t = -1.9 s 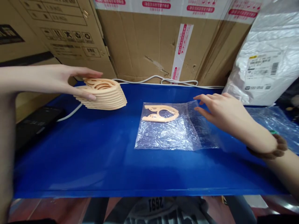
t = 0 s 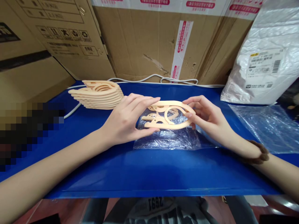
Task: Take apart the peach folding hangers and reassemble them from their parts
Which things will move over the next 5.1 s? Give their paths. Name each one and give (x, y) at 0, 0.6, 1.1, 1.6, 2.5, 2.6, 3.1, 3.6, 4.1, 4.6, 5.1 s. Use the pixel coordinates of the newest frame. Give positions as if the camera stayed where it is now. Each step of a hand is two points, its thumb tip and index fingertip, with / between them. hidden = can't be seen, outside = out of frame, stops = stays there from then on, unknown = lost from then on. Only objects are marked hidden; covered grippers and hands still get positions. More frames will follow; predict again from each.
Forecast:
peach folding hanger: (171, 115) (183, 115) (209, 118) (187, 131) (164, 134) (164, 134) (161, 133) stops
peach folding hanger: (97, 88) (97, 88) (97, 88) (97, 88) (97, 88) (97, 88) (97, 88) (97, 88) (97, 87) (140, 97) (167, 124)
left hand: (157, 126)/(161, 100) (160, 144)/(165, 99) (147, 150)/(156, 111) (156, 145)/(159, 113) (158, 145)/(158, 119) (158, 145)/(158, 119) (157, 140)/(159, 115) (109, 98)/(108, 72) (103, 96)/(103, 80) (146, 115)/(143, 85) (165, 139)/(169, 108)
right hand: (184, 115)/(183, 104) (186, 128)/(183, 102) (202, 120)/(203, 112) (198, 137)/(195, 122) (184, 137)/(182, 120) (183, 136)/(181, 120) (184, 136)/(179, 116) (183, 134)/(178, 116) (183, 133)/(177, 114) (197, 110)/(195, 90) (186, 123)/(184, 98)

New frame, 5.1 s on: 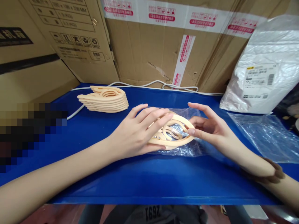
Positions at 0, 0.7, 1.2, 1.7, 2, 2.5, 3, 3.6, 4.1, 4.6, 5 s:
peach folding hanger: (170, 131) (174, 131) (204, 109) (205, 123) (196, 118) (185, 119) (174, 119) (166, 118) (163, 117) stops
left hand: (167, 145)/(171, 115) (171, 146)/(172, 116) (160, 125)/(156, 104) (146, 116)/(148, 110) (145, 115)/(148, 109) (145, 115)/(145, 110) (145, 115)/(147, 108) (143, 115)/(148, 108) (143, 115)/(148, 106) (142, 114)/(148, 109) (140, 110)/(148, 104)
right hand: (188, 130)/(186, 106) (178, 150)/(178, 115) (202, 122)/(203, 88) (206, 131)/(196, 105) (196, 128)/(192, 102) (185, 130)/(183, 106) (183, 128)/(183, 106) (180, 122)/(177, 105) (178, 121)/(173, 105) stops

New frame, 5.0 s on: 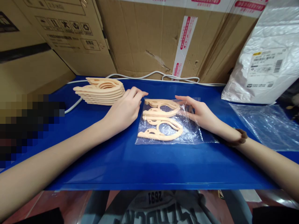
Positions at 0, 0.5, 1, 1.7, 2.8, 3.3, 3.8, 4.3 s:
peach folding hanger: (100, 85) (100, 85) (102, 86) (142, 99) (170, 122) (214, 106) (189, 127) (177, 128)
left hand: (139, 101)/(148, 95) (110, 93)/(96, 55) (99, 92)/(101, 71) (142, 113)/(145, 84) (165, 135)/(172, 105) (138, 132)/(151, 99) (139, 135)/(152, 104) (139, 136)/(154, 105)
right hand: (178, 112)/(174, 97) (187, 108)/(183, 99) (190, 106)/(186, 100) (191, 103)/(188, 105) (172, 138)/(172, 105) (212, 116)/(209, 89) (196, 138)/(184, 112) (192, 138)/(180, 107)

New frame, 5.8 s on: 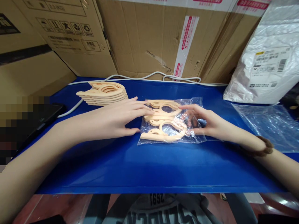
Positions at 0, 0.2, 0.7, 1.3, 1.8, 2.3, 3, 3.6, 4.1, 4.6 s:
peach folding hanger: (102, 89) (102, 89) (102, 89) (102, 89) (105, 90) (105, 89) (161, 128) (174, 128) (174, 120) (216, 98)
left hand: (140, 127)/(155, 116) (142, 119)/(163, 115) (156, 127)/(172, 124) (154, 117)/(167, 116) (121, 95)/(114, 78) (120, 95)/(114, 82) (171, 143)/(171, 109) (171, 148)/(176, 108) (170, 136)/(168, 103) (163, 139)/(167, 93)
right hand: (187, 132)/(177, 108) (185, 131)/(177, 109) (183, 131)/(174, 109) (183, 132)/(173, 113) (184, 131)/(173, 114) (185, 129)/(175, 113) (189, 129)/(184, 127) (190, 127)/(195, 120) (180, 143)/(179, 106) (221, 108)/(217, 76)

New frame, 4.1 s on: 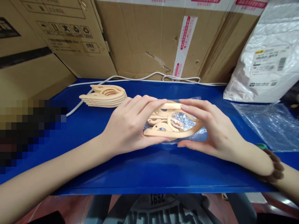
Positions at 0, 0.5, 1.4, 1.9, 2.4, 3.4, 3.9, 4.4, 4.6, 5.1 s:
peach folding hanger: (174, 121) (215, 98) (178, 118) (167, 117) (162, 118) (161, 116) (161, 116) (161, 116) (161, 116) hidden
clear plastic bag: (175, 121) (175, 121) (175, 121) (175, 121) (175, 121) (175, 123) (175, 122) (174, 121) (170, 121) (167, 121)
left hand: (170, 137)/(168, 103) (163, 139)/(166, 93) (157, 124)/(159, 101) (160, 128)/(160, 102) (159, 126)/(159, 100) (187, 136)/(190, 123) (186, 143)/(188, 132) (185, 151)/(188, 134) (184, 150)/(189, 134) (182, 135)/(182, 134)
right hand: (180, 143)/(178, 107) (221, 107)/(216, 75) (192, 127)/(187, 99) (185, 124)/(182, 99) (181, 119)/(179, 101) (198, 103)/(194, 94) (192, 102)/(191, 97) (195, 106)/(195, 87) (196, 106)/(192, 86) (194, 106)/(189, 99)

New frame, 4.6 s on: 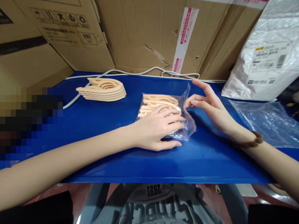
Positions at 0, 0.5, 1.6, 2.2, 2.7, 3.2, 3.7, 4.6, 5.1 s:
clear plastic bag: (166, 114) (163, 114) (161, 87) (162, 84) stops
clear plastic bag: (267, 123) (267, 123) (267, 123) (267, 123) (267, 123) (264, 122) (186, 130) (168, 123) (162, 127)
left hand: (180, 144)/(185, 129) (178, 129)/(179, 128) (163, 98)/(172, 94) (164, 93)/(174, 89) (178, 124)/(184, 124) (163, 132)/(170, 123) (165, 127)/(166, 114) (145, 134)/(153, 102) (137, 145)/(150, 104)
right hand: (193, 101)/(190, 81) (191, 100)/(187, 94) (172, 79)/(171, 81) (170, 78)/(169, 74) (168, 118)/(170, 115) (261, 125)/(258, 120) (186, 133)/(175, 119) (188, 121)/(195, 126) (181, 148)/(167, 118)

